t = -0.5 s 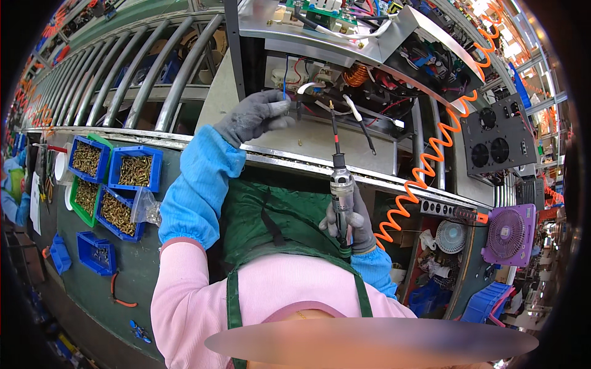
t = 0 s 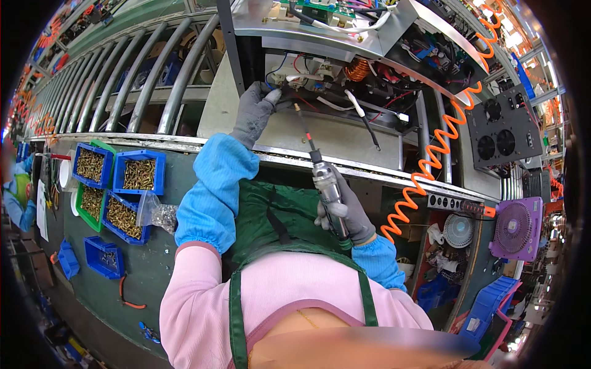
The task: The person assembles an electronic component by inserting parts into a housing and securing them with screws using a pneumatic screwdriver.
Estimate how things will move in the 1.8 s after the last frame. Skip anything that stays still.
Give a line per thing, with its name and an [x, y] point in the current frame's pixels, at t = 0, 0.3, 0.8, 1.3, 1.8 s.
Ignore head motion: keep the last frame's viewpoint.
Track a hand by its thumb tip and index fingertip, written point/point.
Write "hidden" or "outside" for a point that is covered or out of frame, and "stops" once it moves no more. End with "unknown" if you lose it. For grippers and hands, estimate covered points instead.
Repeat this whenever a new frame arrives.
silver pneumatic screwdriver: [326, 184] [311, 180] [306, 175] [305, 175] [296, 156]
left hand: [277, 90]/[276, 92] [277, 94]/[275, 97] [275, 96]/[274, 95] [275, 97]/[277, 92] [271, 81]/[269, 78]
right hand: [330, 210]/[327, 168] [312, 200]/[313, 162] [309, 190]/[313, 158] [307, 190]/[312, 156] [291, 172]/[301, 139]

